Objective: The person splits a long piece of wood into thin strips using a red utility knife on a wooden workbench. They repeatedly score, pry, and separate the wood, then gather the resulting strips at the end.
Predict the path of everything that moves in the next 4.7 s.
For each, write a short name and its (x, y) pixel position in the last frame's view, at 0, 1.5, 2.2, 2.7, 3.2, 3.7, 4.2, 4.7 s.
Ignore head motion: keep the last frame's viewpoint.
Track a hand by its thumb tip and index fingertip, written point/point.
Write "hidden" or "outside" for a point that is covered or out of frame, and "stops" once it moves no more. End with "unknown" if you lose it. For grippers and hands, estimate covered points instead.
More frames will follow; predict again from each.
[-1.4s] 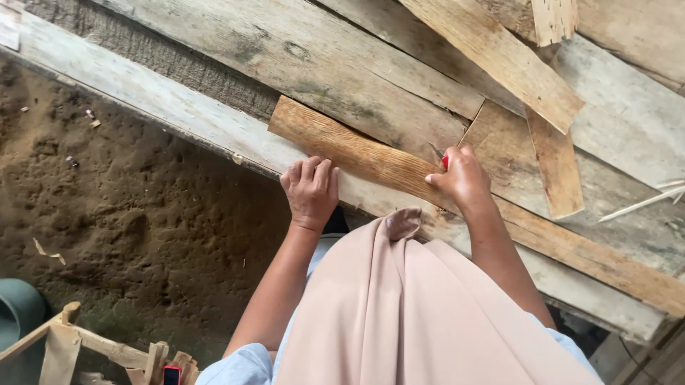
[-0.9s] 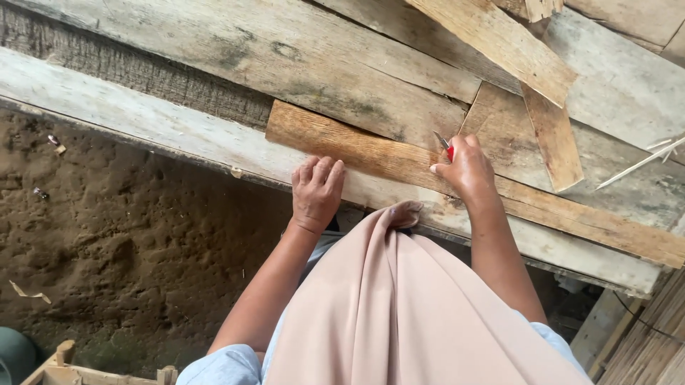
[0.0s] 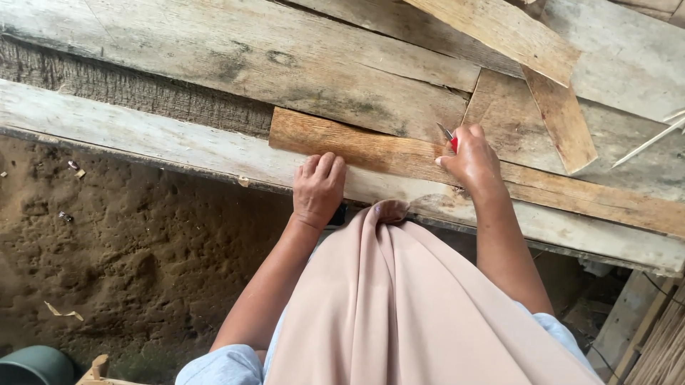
red utility knife: (453, 142) (447, 142) (450, 145) (451, 149) (450, 147) (443, 140) (323, 139) (291, 140)
long orange-brown wood strip: (479, 174) (473, 174) (462, 171) (453, 174) (451, 173) (448, 172) (412, 178) (387, 175)
left hand: (342, 164)/(340, 162) (393, 182)/(403, 154) (412, 170)/(396, 125) (357, 149)/(333, 117) (376, 164)/(344, 147) (377, 162)/(340, 148) (349, 158)/(332, 148) (350, 160)/(312, 155)
right hand: (442, 163)/(452, 150) (439, 164)/(449, 145) (440, 168)/(452, 148) (442, 170)/(454, 152) (441, 170)/(454, 150) (435, 165)/(440, 145) (324, 152)/(322, 139) (292, 150)/(299, 134)

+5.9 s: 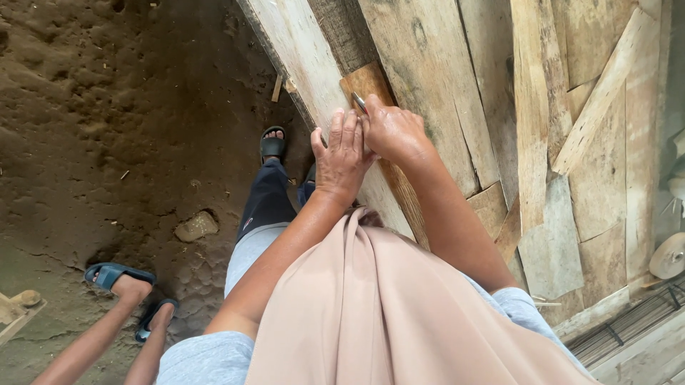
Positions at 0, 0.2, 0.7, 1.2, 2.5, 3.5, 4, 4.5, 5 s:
red utility knife: (361, 104) (362, 105) (363, 106) (368, 121) (380, 147) (395, 173) (396, 179) (401, 186) (406, 200)
long orange-brown wood strip: (407, 198) (405, 198) (406, 202) (406, 206) (416, 196) (426, 187) (428, 186) (427, 190) (429, 196)
left hand: (382, 156)/(361, 119) (364, 143)/(357, 117) (351, 127)/(358, 83) (350, 124)/(357, 80) (370, 74)/(363, 95) (370, 139)/(373, 78) (398, 112)/(384, 136) (384, 162)/(381, 99) (383, 160)/(381, 99)
right hand: (362, 116)/(372, 116) (365, 118)/(373, 118) (364, 119)/(371, 120) (378, 133)/(380, 131) (392, 163)/(393, 162) (406, 189)/(406, 185) (406, 195)/(407, 191) (408, 201)/(412, 200) (415, 215)/(417, 211)

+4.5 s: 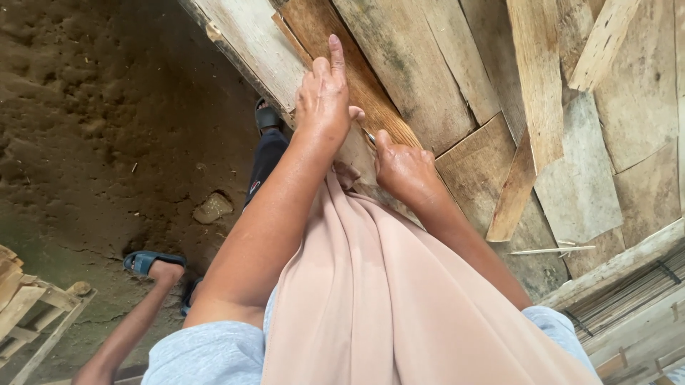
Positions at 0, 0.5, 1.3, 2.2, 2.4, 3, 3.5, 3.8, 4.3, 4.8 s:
red utility knife: (371, 139) (381, 154) (401, 183) (376, 166) (369, 166) (485, 189) (440, 185) (433, 186) (428, 189) (430, 198)
long orange-brown wood strip: (405, 139) (408, 146) (411, 160) (438, 202) (444, 208) (453, 208) (441, 201) stops
thin orange wood sliver: hidden hidden hidden (349, 130) (374, 135) (435, 148) (491, 160) stops
left hand: (356, 113)/(329, 35) (355, 112)/(331, 36) (359, 110)/(331, 35) (334, 68)/(326, 63) (342, 66)/(330, 63) (358, 53)/(328, 47) (403, 147)/(423, 114) (394, 151)/(416, 119) (389, 148)/(410, 132) (385, 151)/(409, 131)
right hand: (382, 155)/(387, 153) (394, 170)/(396, 165) (414, 201)/(412, 198) (358, 157)/(365, 150) (353, 157)/(360, 149) (468, 197)/(467, 194) (422, 188)/(440, 173) (416, 187)/(434, 175) (416, 187)/(432, 174) (413, 180)/(427, 181)

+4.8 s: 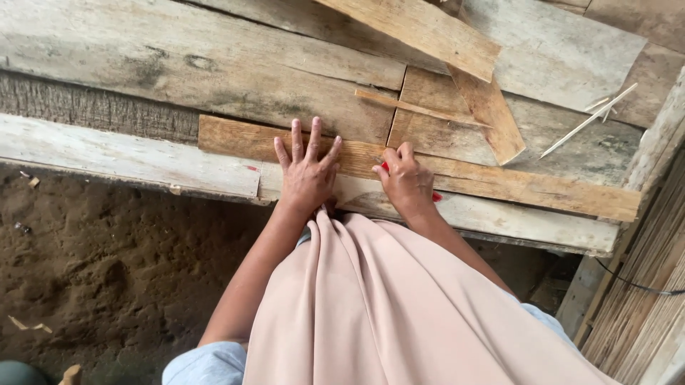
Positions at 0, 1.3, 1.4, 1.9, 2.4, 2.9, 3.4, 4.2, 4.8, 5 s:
red utility knife: (400, 176) (435, 126) (453, 122) (463, 80) (465, 67) (520, 111) (497, 117) (481, 79) (423, 24) (416, 15)
thin orange wood sliver: (422, 110) (415, 114) (436, 111) (543, 96) stops
long tan wood strip: (385, 13) (385, 13) (385, 13) (385, 13) outside outside (327, 96) (264, 49) (256, 15) outside
left hand: (335, 171)/(341, 144) (369, 133)/(376, 118) (376, 126)/(386, 110) (407, 70)/(400, 48) (389, 57)/(378, 37) (303, 23)/(292, 20) (282, 53)/(266, 38) (302, 83)/(288, 74) (302, 70)/(285, 61) (306, 55)/(285, 42)
right hand: (376, 173)/(387, 165) (426, 124)/(431, 119) (443, 118)/(448, 113) (449, 78)/(461, 49) (453, 68)/(457, 48) (501, 132)/(497, 128) (481, 140)/(483, 86) (458, 88)/(483, 67) (394, 42)/outside (391, 30)/outside

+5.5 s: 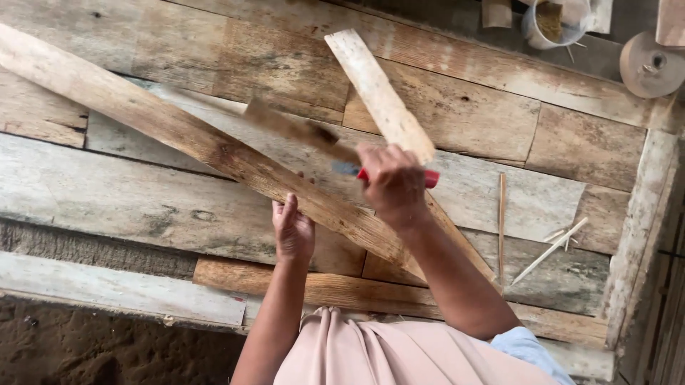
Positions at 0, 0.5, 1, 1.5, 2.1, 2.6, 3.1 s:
red utility knife: (385, 174) (397, 170) (382, 192) (389, 249) (454, 229) (282, 256) (45, 224)
long tan wood strip: (241, 163) (234, 168) (243, 167) (263, 159) (236, 194) (102, 220) outside
short pale speckled wood piece: (380, 96) (362, 120) (312, 128) (288, 204) (269, 243) (166, 264) outside
rough mottled brown wood pieces: (300, 130) (281, 168) (288, 167) (313, 164) (292, 195) (188, 207) outside
short orange-brown wood piece: (455, 235) (455, 235) (455, 235) (455, 235) (429, 232) (241, 292) outside
left hand: (294, 198)/(285, 185) (308, 201)/(297, 194) (311, 201)/(301, 193) (318, 227)/(314, 226) (313, 270)/(292, 265) (200, 288)/(196, 278) outside
right hand: (367, 174)/(361, 154) (372, 172)/(394, 160) (365, 205)/(372, 188) (370, 265)/(371, 248) (442, 248)/(453, 233) (269, 273)/(265, 245) (36, 237)/(44, 218)

